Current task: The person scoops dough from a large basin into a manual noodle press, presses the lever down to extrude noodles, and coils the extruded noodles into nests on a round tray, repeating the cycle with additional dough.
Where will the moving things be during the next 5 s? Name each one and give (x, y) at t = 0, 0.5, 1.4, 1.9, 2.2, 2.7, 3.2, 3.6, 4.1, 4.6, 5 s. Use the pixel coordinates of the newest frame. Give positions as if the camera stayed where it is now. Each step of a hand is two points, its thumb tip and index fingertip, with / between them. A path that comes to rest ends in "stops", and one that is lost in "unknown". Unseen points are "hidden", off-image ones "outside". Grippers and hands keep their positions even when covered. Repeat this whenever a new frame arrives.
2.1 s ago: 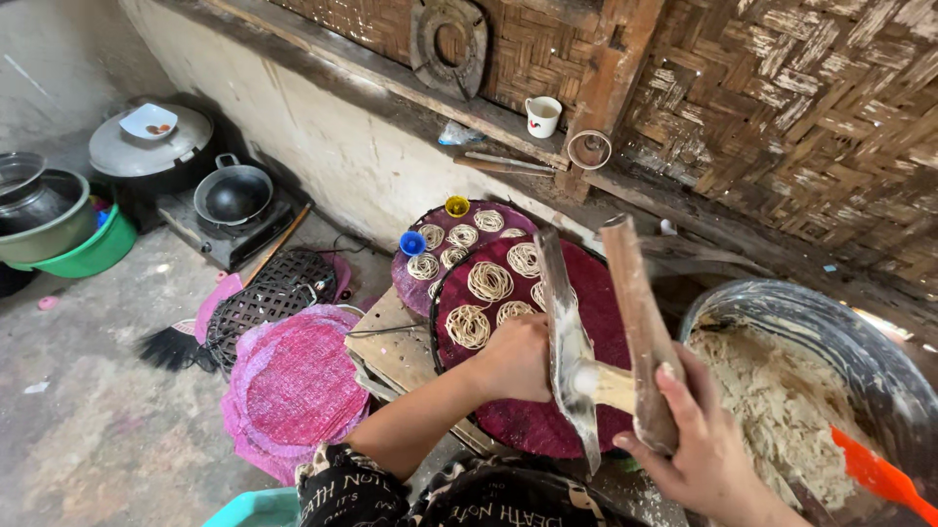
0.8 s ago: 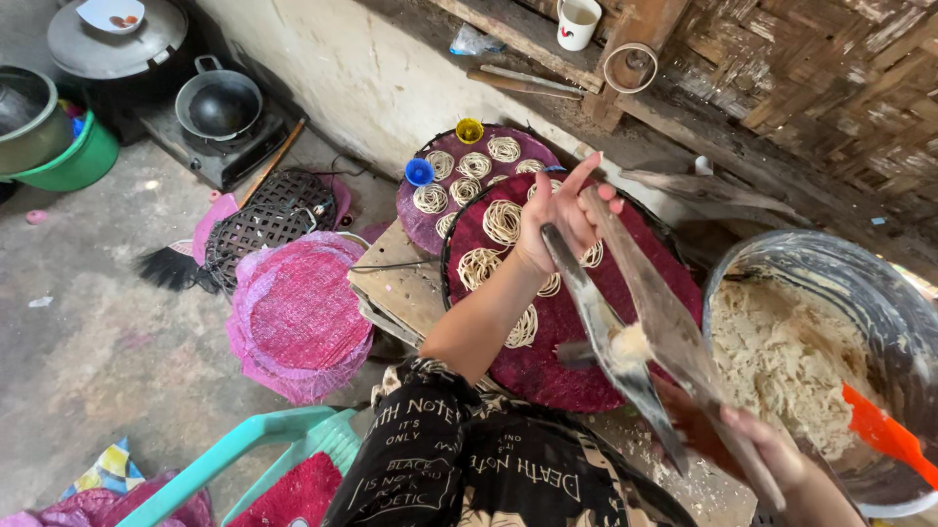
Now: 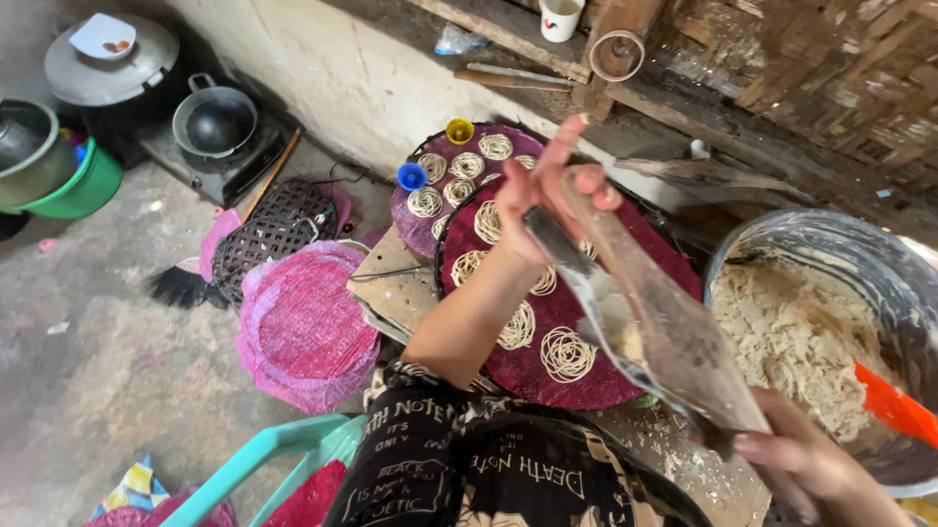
noodle press barrel with wooden handles: (616, 331) (617, 355) (624, 282) (608, 281) (596, 302) (658, 300) (646, 329) (644, 335) (618, 341) (674, 269) (638, 252)
wooden noodle press plunger: (677, 331) (675, 359) (664, 270) (642, 270) (636, 298) (719, 305) (700, 337) (692, 338) (660, 340) (728, 278) (675, 242)
left hand: (503, 170)/(578, 133) (546, 211)/(601, 180) (520, 105)/(579, 81) (500, 102)/(558, 79) (510, 133)/(562, 120) (580, 90)/(661, 76) (587, 134)/(642, 122) (567, 119)/(634, 102) (539, 126)/(602, 116) (597, 6)/outside (552, 10)/outside
right hand: (746, 464)/(708, 432) (725, 444)/(716, 432) (718, 348)/(689, 356) (694, 353)/(683, 356) (684, 373)/(670, 380) (773, 394)/(723, 384) (751, 410)/(726, 425) (747, 436)/(739, 453) (713, 443)/(704, 451) (786, 374)/(740, 391) (728, 302)/(706, 346)

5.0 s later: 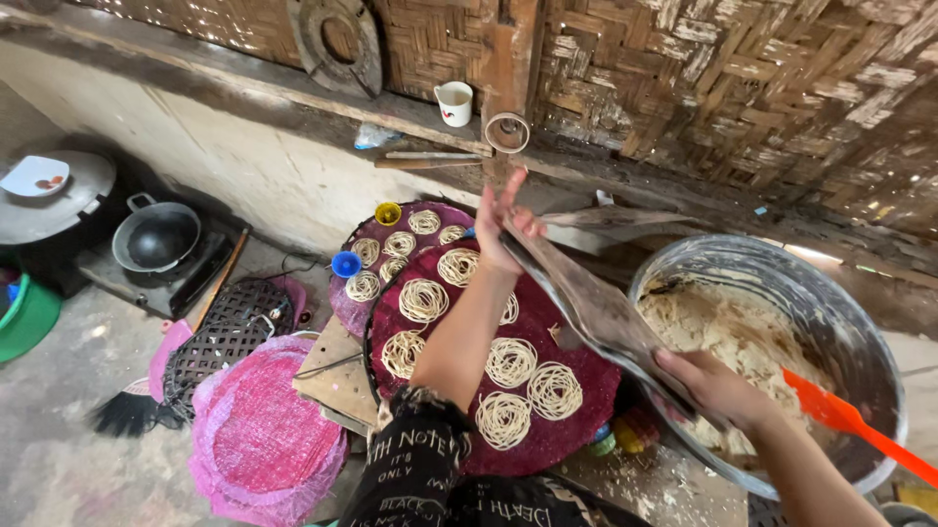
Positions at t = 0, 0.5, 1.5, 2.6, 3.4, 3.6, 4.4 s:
noodle press barrel with wooden handles: (583, 322) (600, 323) (601, 304) (527, 323) (344, 328) (339, 337) (443, 332)
wooden noodle press plunger: (607, 310) (636, 317) (632, 306) (851, 455) (542, 347) (536, 371) (599, 403)
wooden-handled dough spatula: hidden hidden hidden hidden (813, 508) (869, 496) (774, 402)
left hand: (485, 172)/(529, 156) (489, 178)/(533, 158) (509, 172)/(570, 168) (527, 341)/(534, 324) (406, 342)/(400, 305) (415, 364)/(407, 325) (488, 366)/(491, 321)
right hand: (657, 346)/(654, 382) (688, 354)/(701, 389) (685, 363)/(675, 379) (820, 341)/(906, 295) (739, 448)/(756, 443) (778, 435)/(787, 429) (739, 384)/(738, 380)

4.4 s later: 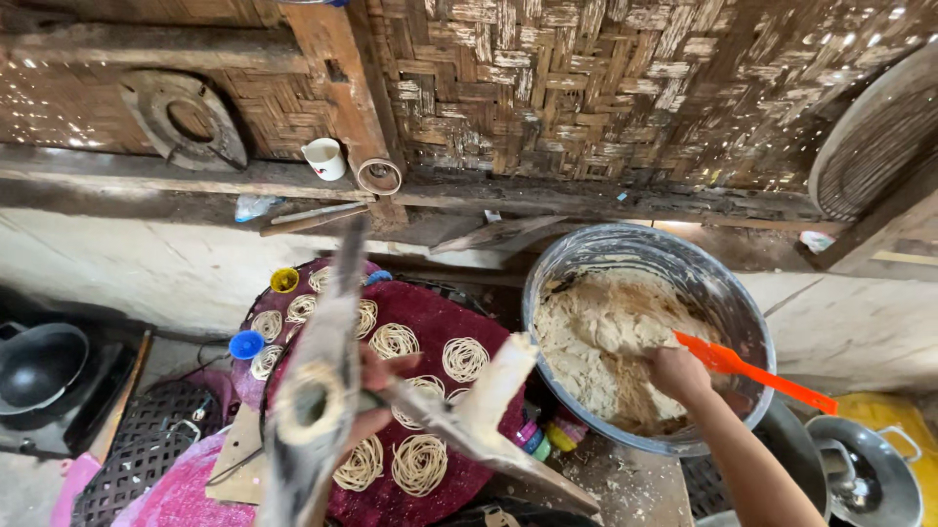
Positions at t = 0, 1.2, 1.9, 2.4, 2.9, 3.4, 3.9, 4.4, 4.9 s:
noodle press barrel with wooden handles: (314, 401) (549, 345) (556, 341) (541, 317) (573, 347) (544, 314) (563, 329) stops
wooden noodle press plunger: (481, 425) (538, 428) (535, 409) (554, 397) (545, 405) (572, 398) (575, 411) (568, 418) (547, 401)
wooden-handled dough spatula: (674, 366) (727, 356) (723, 357) (701, 341) (714, 345) (636, 322) (646, 363) (626, 340) (636, 363)
left hand: (369, 421)/(362, 376) (548, 329)/(544, 307) (548, 333)/(547, 309) (551, 319)/(546, 301) (569, 345)/(565, 324) (562, 321)/(559, 294) (564, 325)/(551, 303) (559, 323)/(555, 305) (554, 328)/(551, 313)
right hand: (641, 359)/(641, 355) (686, 352)/(666, 328) (659, 355)/(663, 335) (692, 340)/(704, 314) (626, 357)/(635, 338) (656, 344)/(659, 331) (648, 359)/(663, 351) (634, 349)/(646, 343) (654, 368)/(656, 359)

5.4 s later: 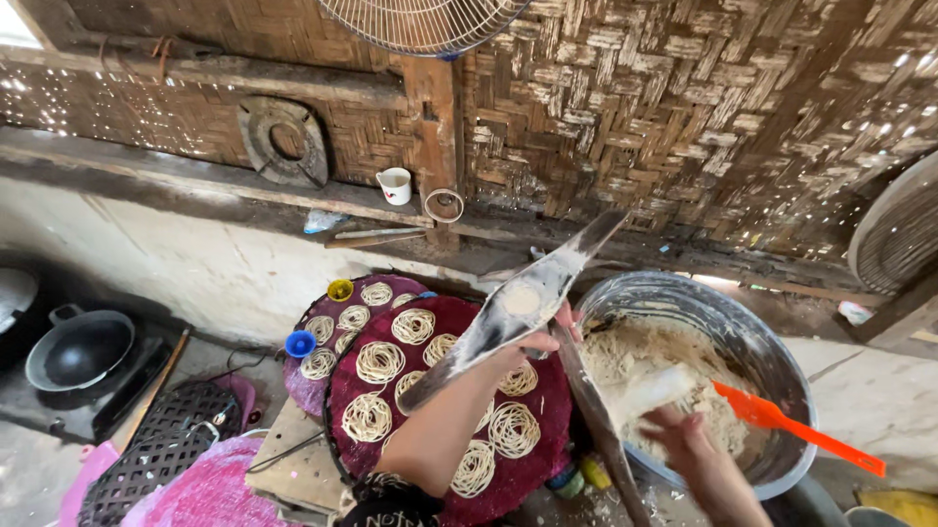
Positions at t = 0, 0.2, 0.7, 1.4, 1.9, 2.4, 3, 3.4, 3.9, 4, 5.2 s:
noodle press barrel with wooden handles: (519, 305) (505, 325) (531, 393) (479, 400) (194, 400) (247, 362) (545, 390) (618, 482) (550, 389) (551, 395) (554, 409)
wooden noodle press plunger: (607, 410) (612, 441) (669, 392) (528, 376) (227, 489) (283, 460) (635, 381) (744, 417) (596, 367) (597, 373) (609, 421)
wooden-handled dough spatula: (703, 438) (713, 455) stops
left hand: (556, 352)/(562, 316) (546, 378)/(556, 342) (545, 414)/(563, 372) (501, 428)/(491, 376) outside/(184, 438) (205, 506)/(251, 407) (520, 387)/(535, 283) (530, 365)/(601, 234) (481, 267)/(499, 258) (474, 268)/(493, 270) (479, 290)/(492, 305)
right hand: (685, 412)/(647, 404) (653, 416)/(589, 407) (671, 438)/(695, 340) (540, 446)/(552, 344) (538, 349)/(544, 352) (552, 448)/(541, 455) (643, 454)/(569, 445) (693, 460)/(615, 466) (663, 431)/(603, 425) (666, 434)/(611, 424) (678, 500)/(660, 478)

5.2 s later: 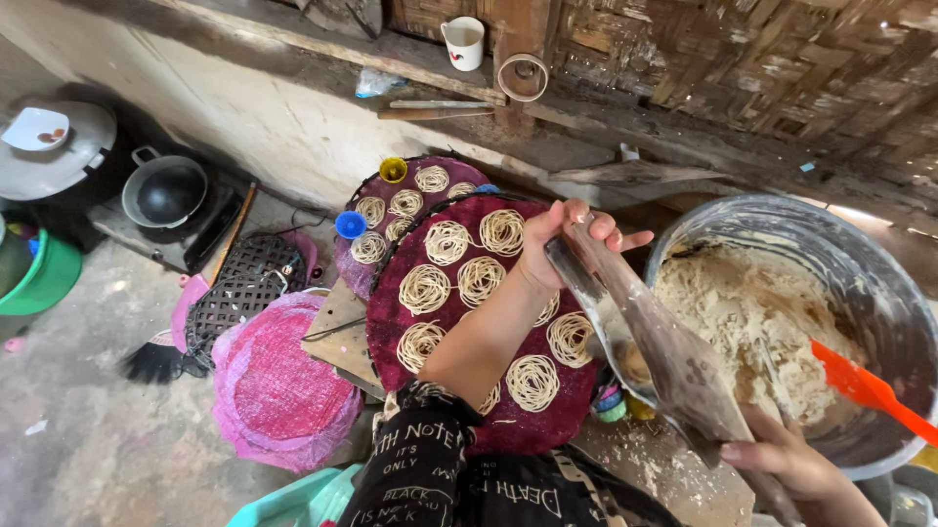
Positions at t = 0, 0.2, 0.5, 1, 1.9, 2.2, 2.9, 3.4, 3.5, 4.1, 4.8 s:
noodle press barrel with wooden handles: (616, 340) (615, 329) (619, 323) (766, 380) hidden hidden hidden hidden hidden hidden hidden
wooden noodle press plunger: (677, 366) (675, 353) (683, 340) (849, 423) hidden hidden hidden hidden hidden hidden hidden
round red mesh sheet: hidden hidden hidden hidden (283, 372) (283, 372) (283, 373) (255, 361) (239, 346) (259, 360) (263, 367)
left hand: (556, 201)/(570, 223) (563, 187)/(575, 215) (560, 148)/(626, 164) (214, 285)/(272, 239) (329, 418)/(329, 409) (350, 399)/(348, 392) (319, 385)/(326, 384) (251, 347)/(255, 337) (226, 337)/(229, 320) (270, 353)/(279, 353) (208, 337)/(214, 328)
right hand: (727, 446)/(710, 415) (709, 434)/(685, 397) (716, 443)/(693, 392) (730, 442)/(720, 397) unknown

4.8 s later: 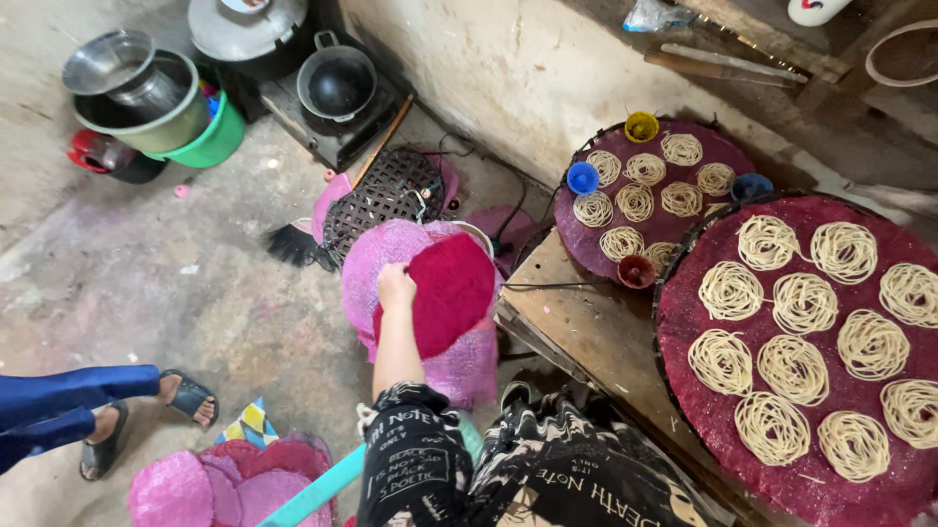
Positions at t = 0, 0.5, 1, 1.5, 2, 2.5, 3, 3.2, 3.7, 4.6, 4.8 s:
noodle press barrel with wooden handles: hidden hidden outside outside outside outside outside (884, 441) outside (905, 425) (879, 428)
round red mesh sheet: (440, 296) (526, 82) (737, 294) (784, 320) (771, 314) (777, 327) (813, 350) stops
left hand: (409, 253)/(413, 245) (554, 137)/(564, 123) (896, 363)/(891, 351) (893, 370)/(900, 327) (695, 427)/(721, 412) (705, 448)/(733, 439) (817, 485)/(839, 394) outside outside (899, 205)/outside (880, 188)/outside
right hand: (800, 428)/(790, 422) outside outside outside outside outside outside outside outside outside outside

